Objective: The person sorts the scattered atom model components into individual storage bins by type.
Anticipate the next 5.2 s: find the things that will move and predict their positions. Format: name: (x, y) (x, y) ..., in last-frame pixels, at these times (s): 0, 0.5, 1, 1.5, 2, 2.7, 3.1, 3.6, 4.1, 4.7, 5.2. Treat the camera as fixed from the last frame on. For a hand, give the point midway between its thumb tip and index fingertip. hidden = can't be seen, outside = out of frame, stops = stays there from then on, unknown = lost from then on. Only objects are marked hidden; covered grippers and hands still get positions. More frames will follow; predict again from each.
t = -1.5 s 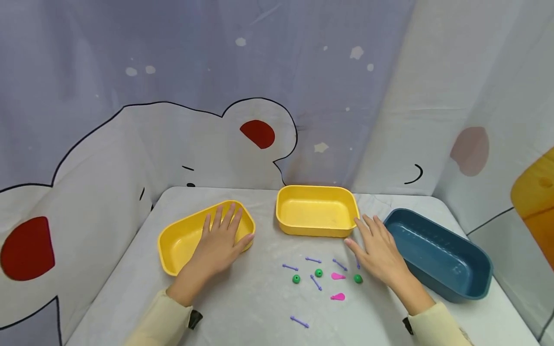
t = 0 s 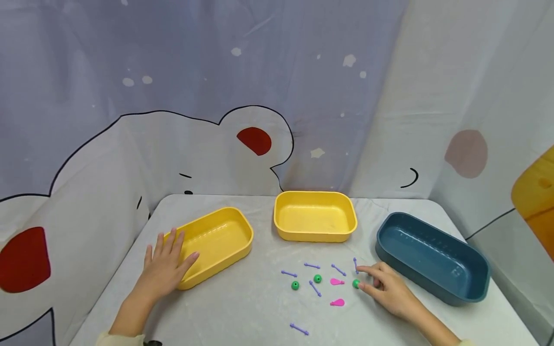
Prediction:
green atom ball: (356, 284) (357, 284) (356, 283) (355, 280) (339, 268) (307, 251) (291, 245) (273, 239) (250, 232) (230, 225) (227, 223)
right hand: (352, 275) (352, 280) (350, 282) (349, 279) (334, 268) (305, 253) (290, 246) (271, 239) (250, 232) (233, 225) (231, 223)

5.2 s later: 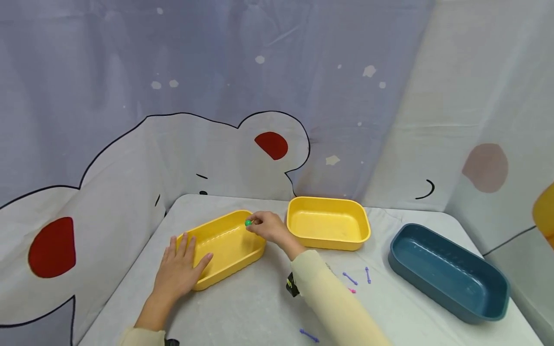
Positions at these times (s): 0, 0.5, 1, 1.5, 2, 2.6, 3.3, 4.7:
green atom ball: (248, 223) (237, 231) stops
green atom ball: (329, 285) (329, 285) (329, 285) (329, 285) (329, 285) (329, 285) (327, 285) (306, 258)
right hand: (245, 224) (250, 222) (271, 229) (293, 249) (316, 263) (325, 276) (321, 285) (301, 259)

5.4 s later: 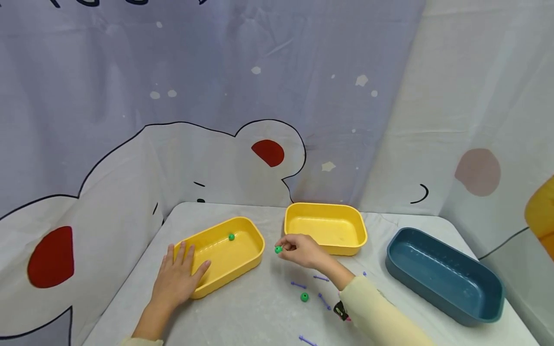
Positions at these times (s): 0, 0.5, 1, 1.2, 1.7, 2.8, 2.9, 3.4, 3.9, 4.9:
green atom ball: (279, 249) (259, 240) (248, 234) (246, 230) (230, 248) hidden hidden hidden hidden hidden
right hand: (275, 251) (257, 242) (245, 235) (243, 232) (246, 229) (294, 265) (296, 268) (301, 285) (301, 293) (300, 297)

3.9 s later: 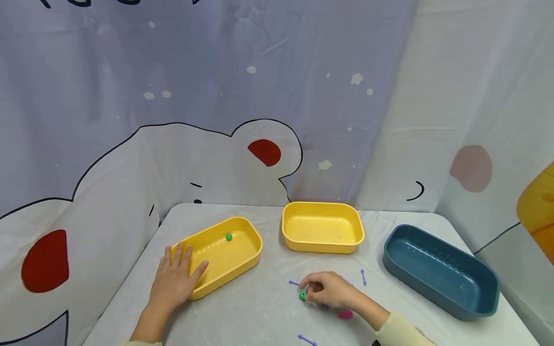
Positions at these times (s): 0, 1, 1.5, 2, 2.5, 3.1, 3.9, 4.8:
green atom ball: (303, 296) (302, 295) (301, 287) (296, 277) (283, 265) (261, 248) (236, 235) (188, 274)
right hand: (300, 292) (298, 296) (298, 288) (292, 277) (280, 266) (257, 250) (233, 237) (234, 229)

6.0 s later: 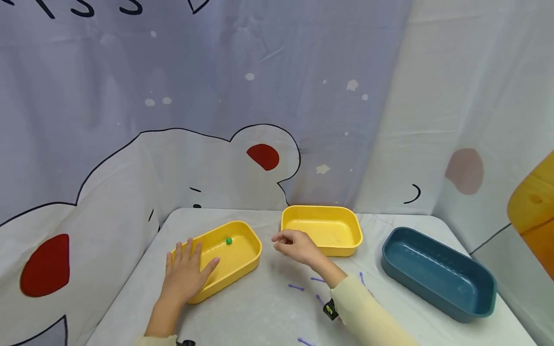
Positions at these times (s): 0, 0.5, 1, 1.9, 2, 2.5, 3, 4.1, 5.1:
left hand: (207, 249) (230, 241) (248, 237) (274, 234) (276, 233) (284, 229) (292, 228) (297, 224) (300, 222)
right hand: (271, 242) (292, 247) (318, 251) (349, 269) (351, 271) (358, 278) stops

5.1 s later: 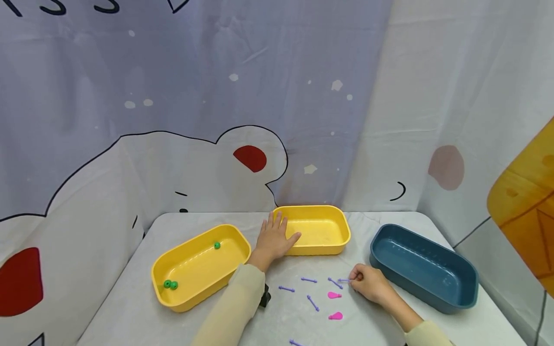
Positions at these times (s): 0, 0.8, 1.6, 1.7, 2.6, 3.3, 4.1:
purple bond stick: (345, 280) (339, 263) (329, 232) (327, 229) (321, 216) (321, 227) (321, 227)
right hand: (348, 280) (340, 262) (329, 233) (328, 229) (320, 211) (322, 226) (330, 257)

